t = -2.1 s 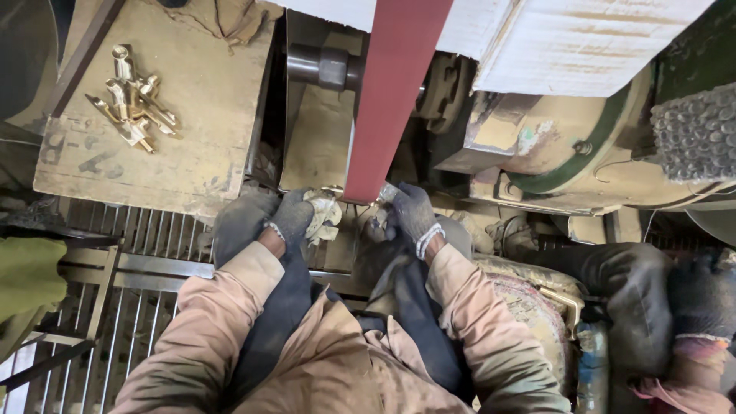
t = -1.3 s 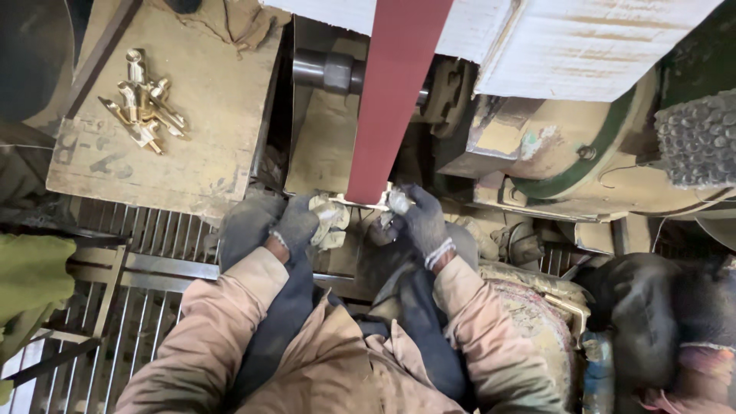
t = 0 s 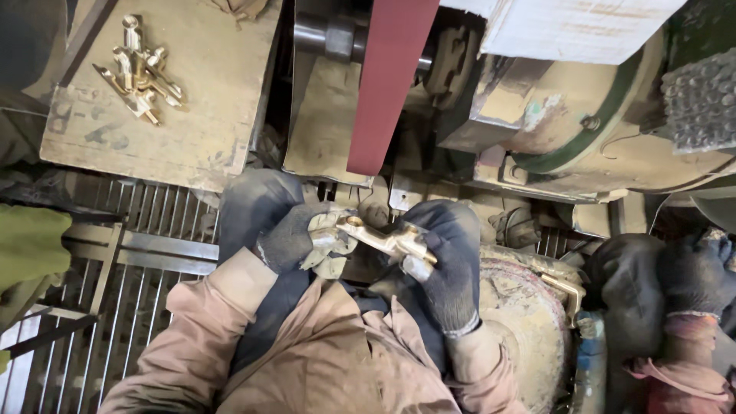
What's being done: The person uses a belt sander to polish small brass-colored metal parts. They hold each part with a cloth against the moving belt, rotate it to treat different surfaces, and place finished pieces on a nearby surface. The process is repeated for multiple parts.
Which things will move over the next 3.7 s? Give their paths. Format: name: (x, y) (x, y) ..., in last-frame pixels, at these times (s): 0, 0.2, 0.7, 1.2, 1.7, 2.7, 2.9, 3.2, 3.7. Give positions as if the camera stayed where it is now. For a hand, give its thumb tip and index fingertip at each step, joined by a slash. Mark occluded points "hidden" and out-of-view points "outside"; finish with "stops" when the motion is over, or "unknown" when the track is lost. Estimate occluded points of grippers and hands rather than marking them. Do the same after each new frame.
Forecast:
brass metal part: (385, 240) (388, 253) (389, 198) (381, 188) (370, 180) (365, 238) (382, 242) (436, 257) (533, 324)
dirty beige cloth: (329, 248) (329, 255) (337, 208) (335, 200) (328, 198) (327, 227) (332, 229) stops
left hand: (338, 237)/(353, 214) (339, 245)/(356, 221) (356, 198)/(368, 181) (353, 182)/(360, 173) (345, 173)/(353, 170) (339, 203)/(348, 190) (345, 210)/(353, 195) (356, 218)/(364, 200) (349, 228)/(359, 212)
right hand: (407, 255)/(404, 239) (411, 273)/(411, 250) (410, 209)/(419, 190) (403, 193)/(402, 178) (390, 172)/(387, 162) (381, 272)/(372, 253) (398, 285)/(392, 258) (446, 305)/(438, 276) (527, 346)/(522, 340)

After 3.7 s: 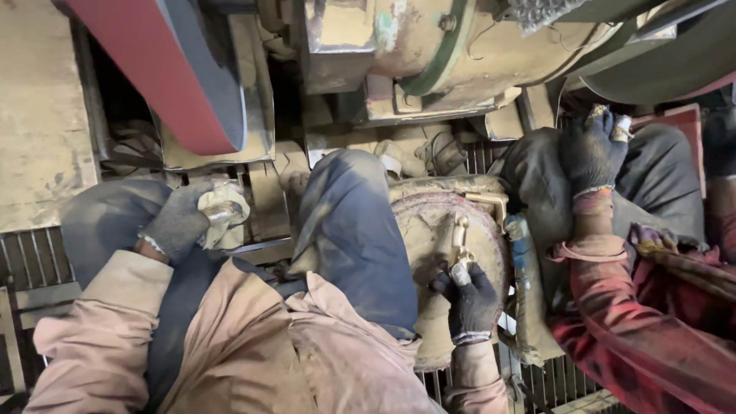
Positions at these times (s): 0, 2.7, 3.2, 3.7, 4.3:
brass metal part: (461, 241) (454, 256) (454, 256) (454, 256) hidden
brass metal part: hidden hidden (261, 249) (283, 230) (258, 152)
dirty beige cloth: (223, 216) hidden (200, 281) (224, 258) (206, 186)
right hand: (458, 264)/(454, 259) (313, 210)/(316, 192) (300, 257)/(278, 208) (298, 250)/(291, 191) (262, 158)/(270, 129)

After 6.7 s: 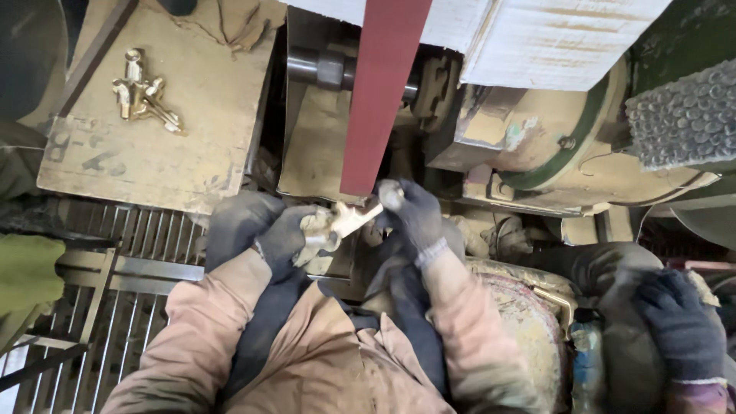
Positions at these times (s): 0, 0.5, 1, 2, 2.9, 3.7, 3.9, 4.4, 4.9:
brass metal part: (352, 221) (355, 267) (334, 208) (343, 194) (341, 196) (338, 221) (343, 254) (385, 295) (369, 291)
dirty beige cloth: (316, 238) (313, 271) (296, 211) (314, 203) (306, 206) (297, 237) (300, 273) (315, 291) (310, 287)
left hand: (339, 232)/(344, 222) (311, 279)/(326, 233) (317, 207)/(322, 171) (329, 171)/(332, 167) (316, 176)/(328, 175) (305, 212)/(320, 206) (310, 261)/(316, 226) (325, 292)/(334, 261) (320, 279)/(332, 255)
right hand: (383, 190)/(378, 187) (397, 280)/(389, 248) (370, 226)/(379, 213) (370, 186)/(365, 189) (372, 205)/(367, 196) (372, 229)/(370, 215) (387, 263)/(383, 229) (391, 280)/(371, 275) (385, 319)/(384, 281)

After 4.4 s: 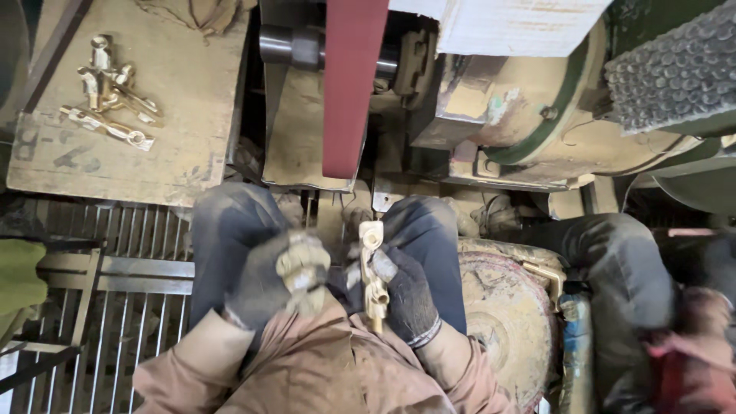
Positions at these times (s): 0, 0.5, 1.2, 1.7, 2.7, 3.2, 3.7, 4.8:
brass metal part: (374, 274) (358, 271) (343, 193) (345, 184) (340, 181) (340, 180) (343, 182) (360, 241)
dirty beige cloth: (304, 274) (299, 270) (292, 216) (301, 203) (305, 198) (307, 203) (308, 206) (307, 252)
left hand: (314, 274)/(321, 243) (308, 262)/(319, 237) (313, 210)/(311, 187) (320, 188)/(317, 175) (320, 169)/(325, 169) (320, 176)/(323, 171) (320, 183)/(322, 178) (318, 244)/(331, 218)
right hand: (378, 259)/(359, 255) (375, 297)/(371, 260) (357, 206)/(366, 181) (356, 191)/(360, 168) (358, 165)/(358, 172) (364, 172)/(360, 169) (373, 174)/(366, 170) (380, 262)/(385, 234)

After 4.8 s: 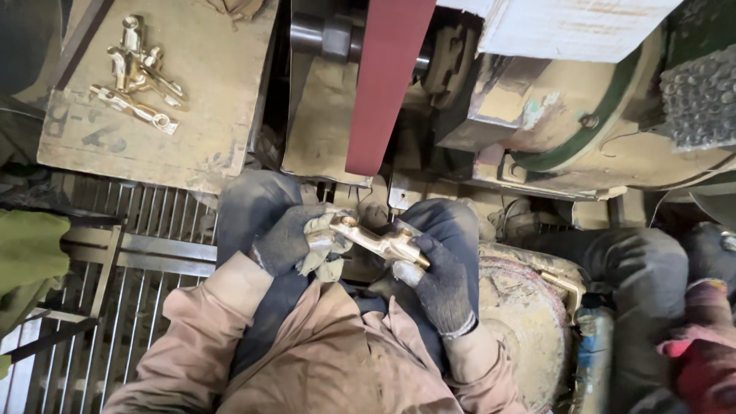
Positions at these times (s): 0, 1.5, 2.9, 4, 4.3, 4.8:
brass metal part: (378, 241) (370, 185) (381, 188) (378, 188) (375, 184) (381, 255)
dirty beige cloth: (324, 248) (327, 201) (337, 203) (353, 202) (355, 200) (344, 242)
left hand: (336, 242)/(350, 216) (343, 181)/(343, 177) (352, 181)/(358, 176) (396, 176)/(410, 184) (372, 170)/(389, 166) (361, 223)/(379, 207)
right hand: (398, 265)/(404, 237) (395, 171)/(386, 176) (405, 192)/(409, 177) (377, 198)/(388, 186) (370, 186)/(385, 172) (376, 295)/(401, 258)

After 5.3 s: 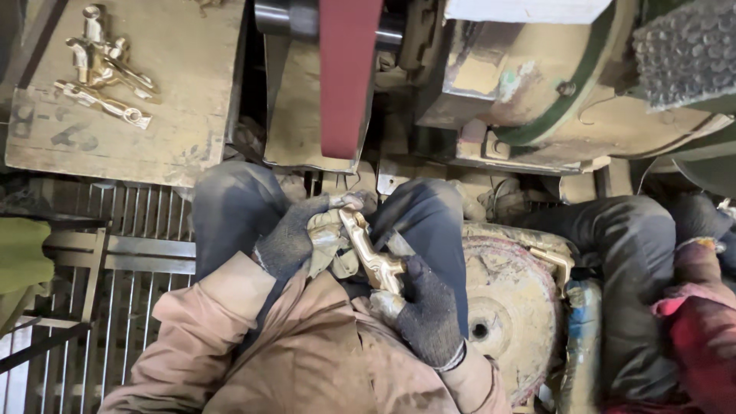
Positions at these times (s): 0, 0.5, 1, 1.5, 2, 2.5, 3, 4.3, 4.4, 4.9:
brass metal part: (369, 250) (452, 258) (506, 308) (500, 297) (494, 285) (494, 285) (494, 285) hidden hidden hidden
brass metal part: (103, 103) (103, 103) (103, 103) (103, 103) (103, 103) (119, 115) (142, 172) (352, 182) (352, 171) (349, 171)
dirty beige cloth: (330, 241) (338, 239) (333, 238) (294, 206) (67, 107) (63, 85) (79, 170) (313, 198) (317, 190) (321, 190)
left hand: (340, 230)/(356, 206) (347, 239)/(361, 211) (342, 234)/(350, 212) (304, 196)/(305, 171) (81, 87)/(59, 68) (76, 77)/(58, 56) (105, 159)/(71, 146) (337, 197)/(330, 172) (341, 183)/(334, 165) (344, 180)/(340, 167)
right hand: (379, 298)/(387, 262) (463, 291)/(478, 265) (506, 327)/(523, 324) (464, 234)/(462, 227) (399, 213)/(400, 204) (396, 203)/(397, 195) (395, 212)/(400, 198) (376, 191)/(390, 168) (373, 179)/(386, 157) (366, 167)/(380, 148)

